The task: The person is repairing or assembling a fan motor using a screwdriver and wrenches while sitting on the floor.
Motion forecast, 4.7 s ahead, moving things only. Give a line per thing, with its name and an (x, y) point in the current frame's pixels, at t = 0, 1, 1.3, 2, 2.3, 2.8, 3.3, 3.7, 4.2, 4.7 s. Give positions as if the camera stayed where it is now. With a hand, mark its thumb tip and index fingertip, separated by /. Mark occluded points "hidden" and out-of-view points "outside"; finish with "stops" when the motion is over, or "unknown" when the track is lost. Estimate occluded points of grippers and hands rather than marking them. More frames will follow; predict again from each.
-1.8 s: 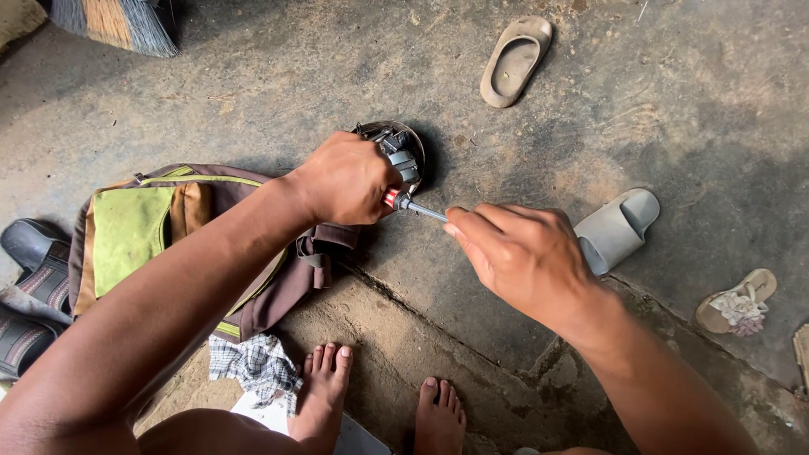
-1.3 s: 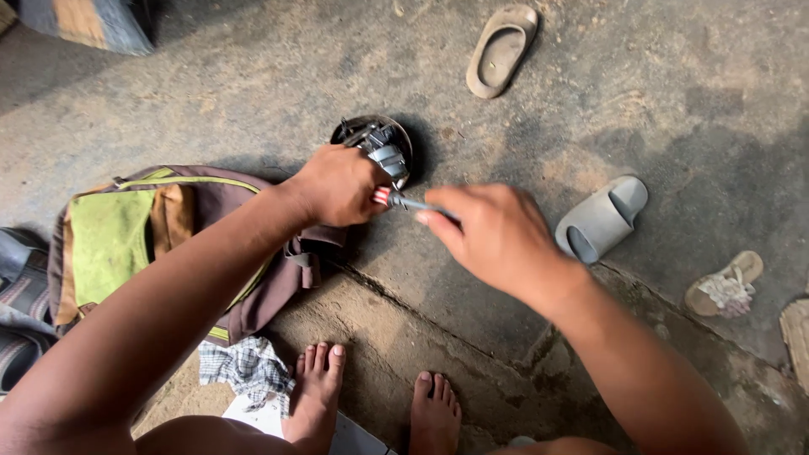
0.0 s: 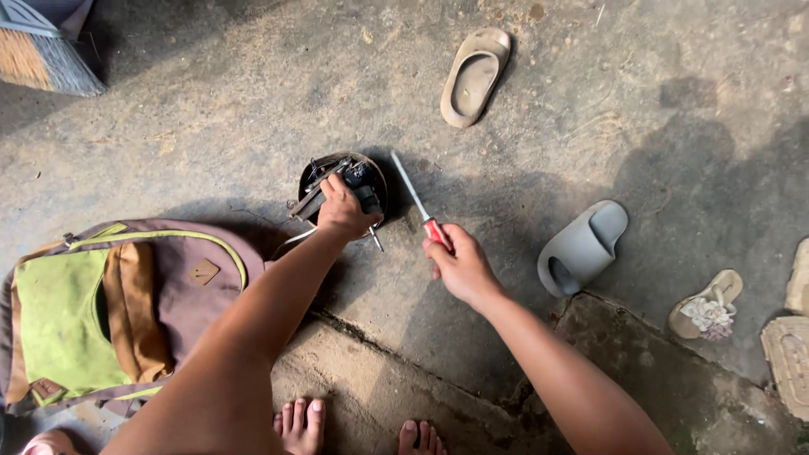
red-handled screwdriver: (427, 220) (536, 204) (503, 235) (474, 265) (474, 278) (476, 276) (483, 274) (498, 293) (492, 291) (487, 298)
grey metal fan motor: (364, 200) (371, 63) (360, 74) (369, 157) (362, 168) (368, 171) (368, 189) (365, 179) (369, 180) (366, 195)
left hand: (383, 219)/(333, 174) (299, 58)/(383, 43) (321, 98)/(365, 63) (325, 120)/(349, 124) (309, 114)/(375, 159) (323, 125)/(359, 137) (332, 142)/(352, 144) (330, 138)/(349, 135) (346, 136)/(349, 139) (337, 135)/(357, 170)
right hand: (427, 242)/(428, 242) (519, 254)/(510, 239) (494, 284)/(484, 254) (488, 302)/(494, 264) (492, 312)/(494, 275) (498, 308)/(495, 273) (508, 297)/(497, 276) (514, 320)/(519, 291) (499, 316)/(514, 287) (491, 316)/(514, 296)

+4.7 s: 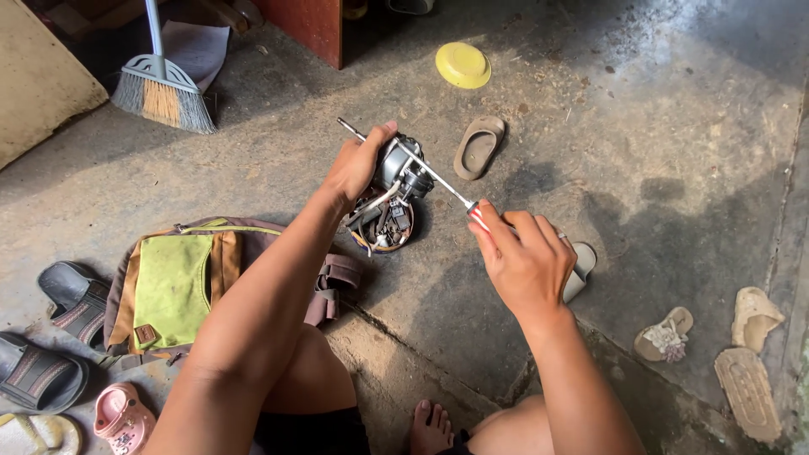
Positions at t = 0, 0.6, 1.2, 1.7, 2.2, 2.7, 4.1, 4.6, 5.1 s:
red-handled screwdriver: (471, 207) (486, 203) (486, 197) (497, 227) (501, 229) (501, 224) (475, 237) (468, 226) (547, 286)
grey metal fan motor: (401, 164) (405, 162) (406, 163) (423, 182) (442, 198) (445, 202) (444, 230) (442, 227) (445, 221)
left hand: (390, 122)/(395, 157) (390, 126)/(398, 146) (389, 123)/(399, 143) (419, 141)/(414, 157) (446, 165)/(429, 175) (447, 168)/(432, 180) (456, 192)/(425, 208) (448, 194)/(433, 219) (451, 187)/(431, 206)
right hand: (474, 222)/(487, 202) (511, 215)/(511, 208) (516, 217)/(527, 200) (496, 239)/(499, 218) (498, 234)/(502, 233) (496, 226)/(500, 225) (473, 245)/(483, 241) (474, 234)/(476, 232) (472, 223)/(474, 218)

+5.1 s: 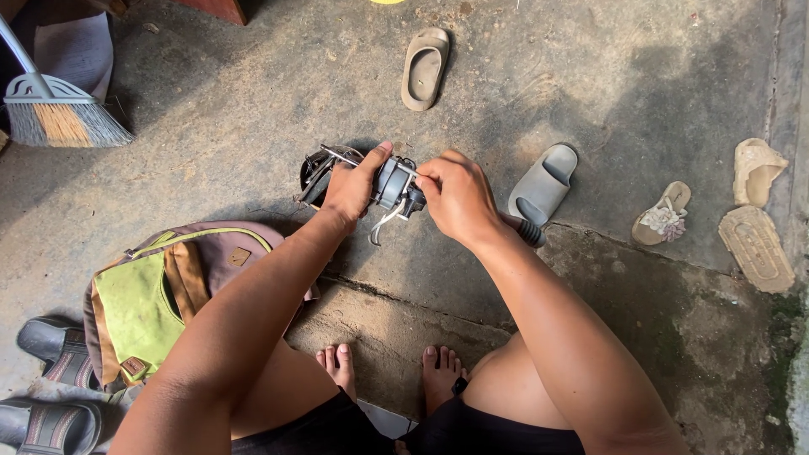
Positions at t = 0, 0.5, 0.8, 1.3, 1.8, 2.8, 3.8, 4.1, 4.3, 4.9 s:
red-handled screwdriver: (516, 225) (518, 214) (429, 164) (424, 161) (433, 201) (438, 234) (404, 215) stops
grey metal fan motor: (396, 183) (394, 184) (396, 189) (388, 192) (380, 228) (361, 215) (316, 149) (323, 154) (329, 153) (335, 155)
small dark screw: hidden hidden hidden hidden (418, 214) (408, 233) stops
left hand: (388, 145)/(379, 169) (387, 142)/(383, 165) (391, 150)/(381, 165) (392, 158)/(379, 180) (389, 201)/(364, 223) (359, 192)/(358, 210) (283, 136)/(319, 149) (294, 143)/(331, 159) (305, 151)/(332, 160) (311, 152)/(334, 162)
right hand: (420, 179)/(422, 173) (417, 175)/(419, 171) (412, 177)/(417, 175) (405, 188)/(408, 186) (422, 216)/(425, 218) (431, 197)/(430, 211) (409, 232)/(402, 205) (404, 227)/(396, 200) (404, 223)/(398, 201) (410, 219)/(397, 206)

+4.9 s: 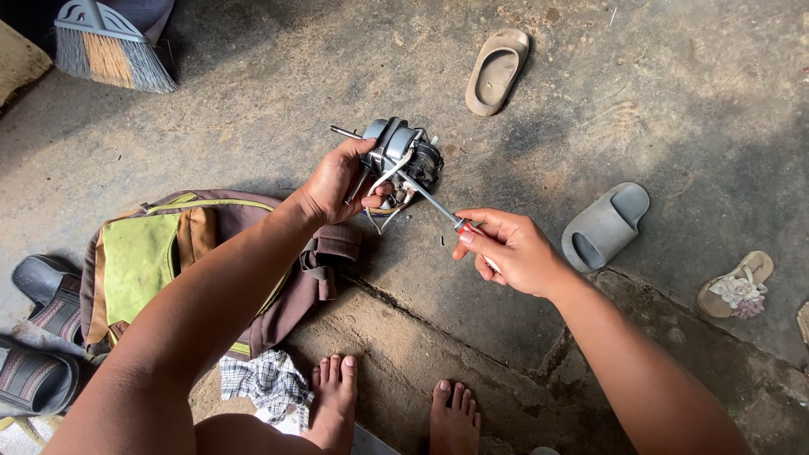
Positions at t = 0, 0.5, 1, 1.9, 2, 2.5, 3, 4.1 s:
red-handled screwdriver: (460, 224) (465, 233) (466, 223) (460, 252) (451, 233) (470, 243) (459, 228) (479, 219)
grey metal fan motor: (397, 148) (401, 153) (398, 155) (392, 176) (395, 173) (398, 174) (388, 167) (417, 178)
left hand: (373, 140)/(394, 155) (381, 145)/(392, 150) (378, 141)/(398, 166) (400, 172)/(398, 169) (399, 167)/(394, 165) (398, 163)/(404, 170) (395, 154)/(400, 160) (397, 176)/(421, 174)
right hand: (467, 236)/(453, 217) (466, 248)/(451, 225) (467, 236)/(465, 208) (462, 268)/(449, 239) (464, 265)/(454, 229) (478, 258)/(458, 231) (470, 244)/(462, 212) (469, 218)/(475, 210)

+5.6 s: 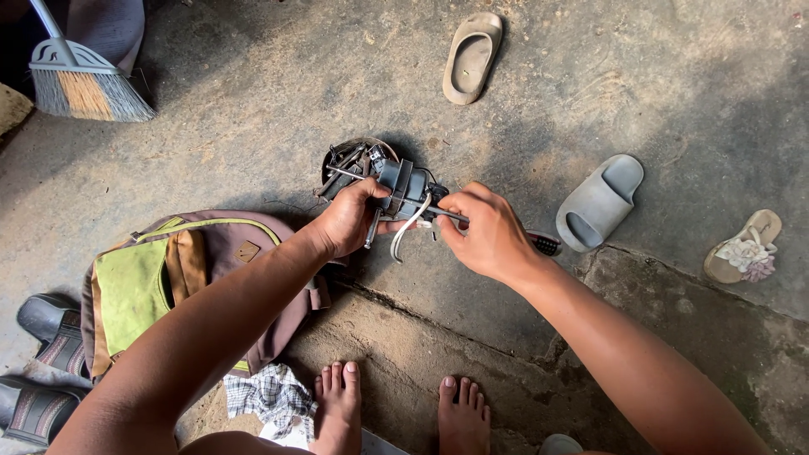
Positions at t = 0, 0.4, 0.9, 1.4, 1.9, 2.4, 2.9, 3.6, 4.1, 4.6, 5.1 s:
red-handled screwdriver: (465, 220) (463, 222) (458, 228) (441, 220) (447, 220) (451, 224) (456, 220) (452, 224) (447, 231) (510, 253) (489, 255)
grey metal fan motor: (404, 190) (405, 191) (401, 195) (397, 195) (396, 193) (399, 195) (402, 196) (403, 197) (404, 207) (402, 206) (394, 204)
left hand: (388, 188)/(413, 185) (387, 191)/(409, 186) (384, 194)/(406, 188) (379, 193)/(405, 189) (380, 195)/(404, 190) (384, 197)/(405, 185) (390, 200)/(399, 185) (391, 196)/(407, 189) (389, 207)/(400, 198) (392, 209)/(406, 201) (403, 217)/(381, 188)
right hand: (443, 221)/(449, 210) (438, 221)/(446, 212) (442, 228)/(453, 223) (445, 229)/(439, 218) (441, 221)/(445, 219) (437, 223)/(438, 222) (439, 225)/(442, 225) (436, 224)/(446, 218) (437, 236)/(446, 228) (422, 229)/(431, 215) (418, 226)/(425, 217)

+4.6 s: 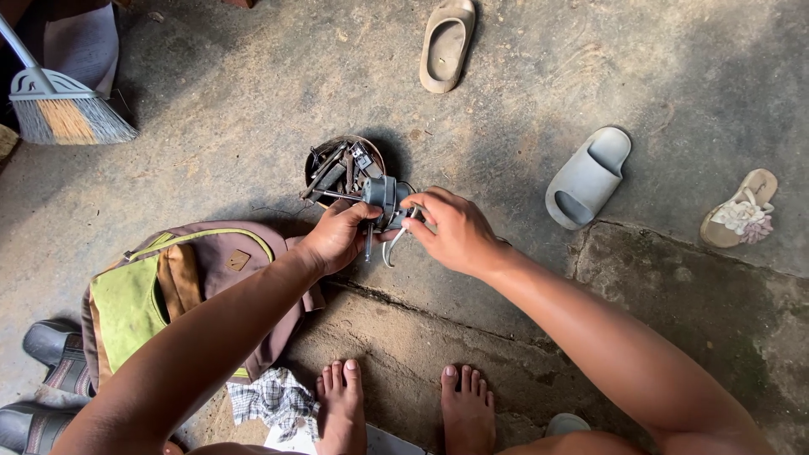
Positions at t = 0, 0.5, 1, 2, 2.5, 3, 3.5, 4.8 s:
red-handled screwdriver: (498, 240) (480, 243) (431, 229) (459, 258) (454, 258) (471, 231) (459, 222) (400, 252)
grey metal fan motor: (386, 202) (380, 201) (379, 203) (409, 212) (405, 190) (371, 156) (354, 163) (341, 155)
left hand: (375, 206)/(389, 197) (390, 213)/(366, 185) (388, 221)/(368, 187) (408, 238)/(406, 196) (390, 214)/(381, 180) (340, 131)/(355, 131) (298, 136)/(318, 122) (288, 131)/(327, 121)
right hand: (406, 224)/(414, 209) (406, 221)/(411, 211) (427, 238)/(431, 237) (420, 205)/(425, 207) (415, 198)/(429, 186) (423, 149)/(424, 124) (481, 156)/(476, 107) (398, 274)/(395, 209)

